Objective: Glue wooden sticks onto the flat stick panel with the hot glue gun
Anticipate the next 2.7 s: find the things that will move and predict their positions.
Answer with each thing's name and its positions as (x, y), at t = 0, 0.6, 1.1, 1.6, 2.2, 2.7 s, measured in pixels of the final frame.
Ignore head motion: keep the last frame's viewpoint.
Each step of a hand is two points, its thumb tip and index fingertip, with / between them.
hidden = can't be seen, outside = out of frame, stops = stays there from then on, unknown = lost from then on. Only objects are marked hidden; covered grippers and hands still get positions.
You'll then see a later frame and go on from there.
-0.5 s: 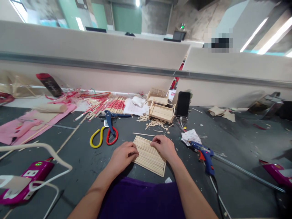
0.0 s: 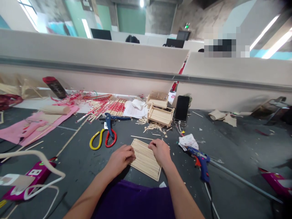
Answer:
flat wooden stick panel: (147, 159) (146, 158) (147, 156) (145, 154) stops
small bunch of thin wooden sticks: (146, 144) (146, 142) (172, 129) (143, 158) (145, 155) (172, 154)
left hand: (134, 157)/(135, 160) (134, 156)/(134, 161) (133, 153)/(135, 158) (133, 163)/(134, 166) (125, 169)/(127, 172) (127, 160)/(129, 149)
right hand: (150, 145)/(150, 148) (152, 144)/(150, 145) (171, 131)/(169, 130) (148, 162)/(148, 161) (149, 158)/(149, 159) (171, 163)/(170, 169)

